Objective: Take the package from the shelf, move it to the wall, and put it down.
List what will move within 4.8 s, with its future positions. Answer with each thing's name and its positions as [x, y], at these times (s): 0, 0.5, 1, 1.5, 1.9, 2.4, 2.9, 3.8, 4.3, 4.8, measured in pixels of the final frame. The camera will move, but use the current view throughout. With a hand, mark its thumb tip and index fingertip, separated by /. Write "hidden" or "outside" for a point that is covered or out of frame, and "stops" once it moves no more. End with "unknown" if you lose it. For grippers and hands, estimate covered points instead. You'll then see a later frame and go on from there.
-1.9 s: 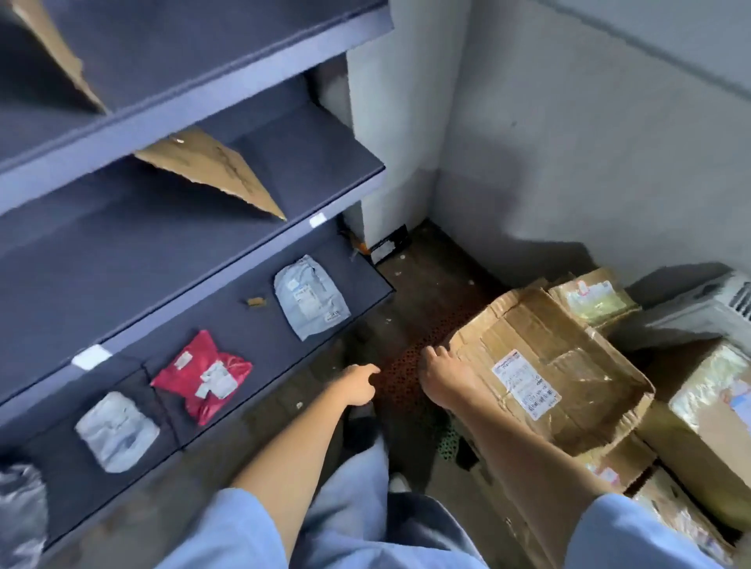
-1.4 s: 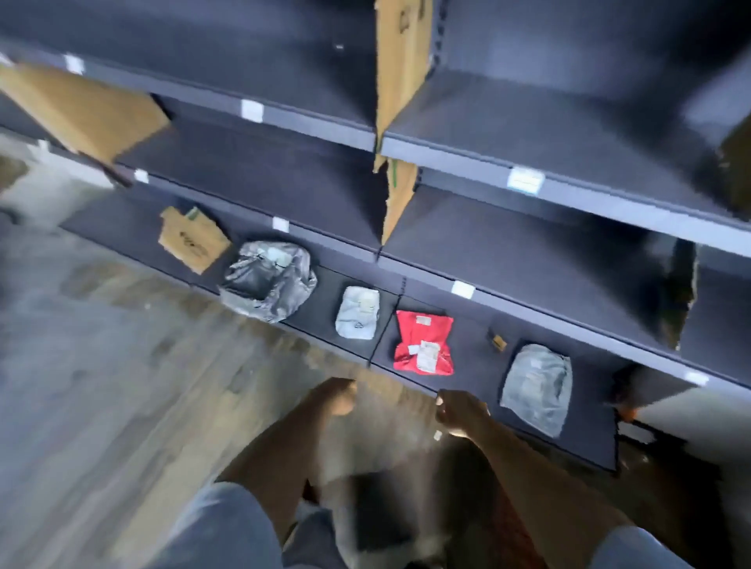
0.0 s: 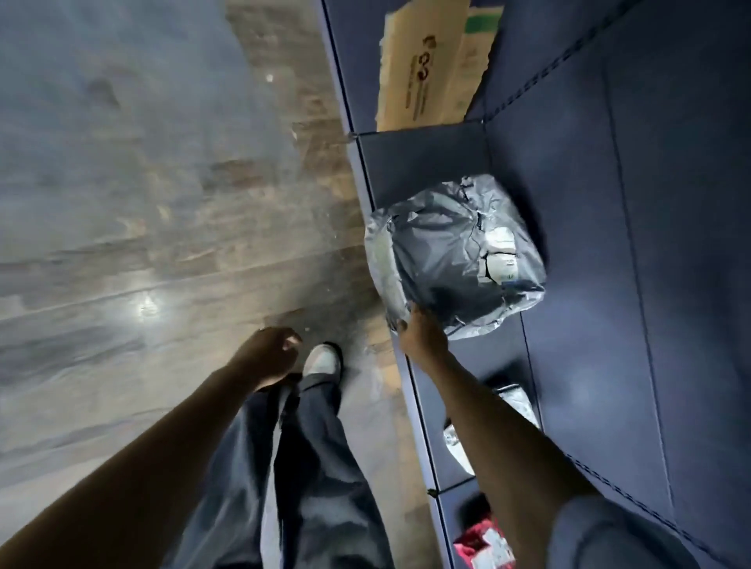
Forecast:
large dark gray plastic package: [453, 256] [452, 257] [320, 300] outside outside hidden outside outside stops
left hand: [289, 348]/[299, 342] [339, 311]/[347, 302] [290, 332]/[308, 302] outside unknown
right hand: [402, 319]/[412, 302] [396, 297]/[400, 296] [349, 381]/[342, 359] outside unknown

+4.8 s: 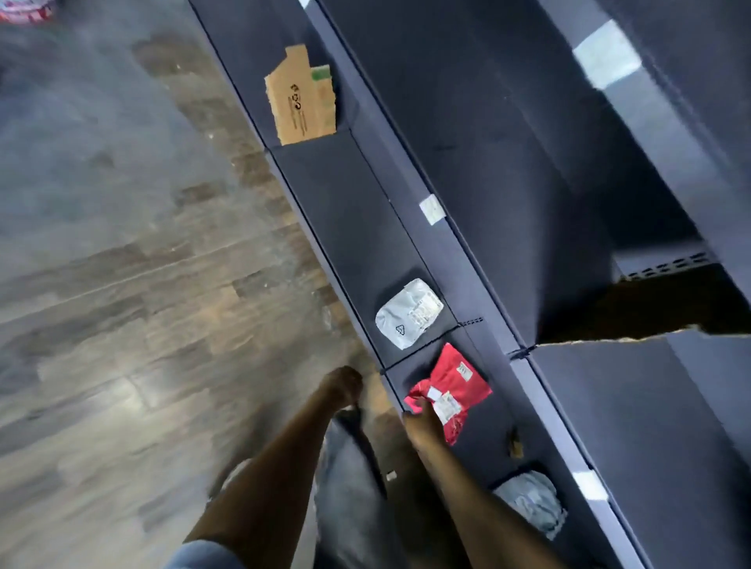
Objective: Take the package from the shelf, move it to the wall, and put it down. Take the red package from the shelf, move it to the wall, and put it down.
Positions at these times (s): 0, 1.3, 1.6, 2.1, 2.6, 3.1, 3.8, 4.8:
small white-gray package: [408, 313] [375, 343] [383, 399] outside hidden outside hidden hidden
left hand: [352, 385]/[351, 383] [350, 362]/[345, 359] [350, 396]/[341, 408] outside outside outside outside [397, 406]/[399, 403]
right hand: [403, 416]/[406, 408] [383, 356]/[381, 359] [385, 426]/[401, 421] outside unknown

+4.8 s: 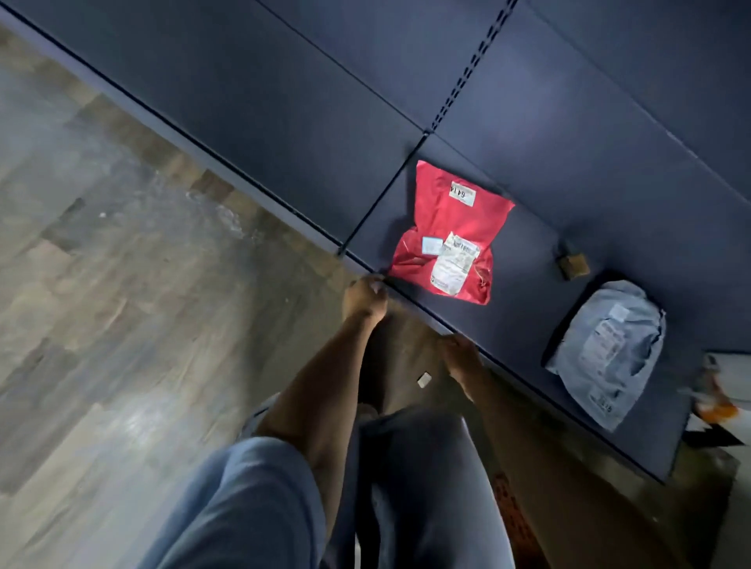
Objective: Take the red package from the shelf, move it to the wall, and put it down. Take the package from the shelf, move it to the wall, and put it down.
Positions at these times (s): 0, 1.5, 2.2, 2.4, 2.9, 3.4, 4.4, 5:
light gray plastic package: [608, 352] [608, 352] [608, 352] [608, 352] [608, 352] [608, 352] outside hidden

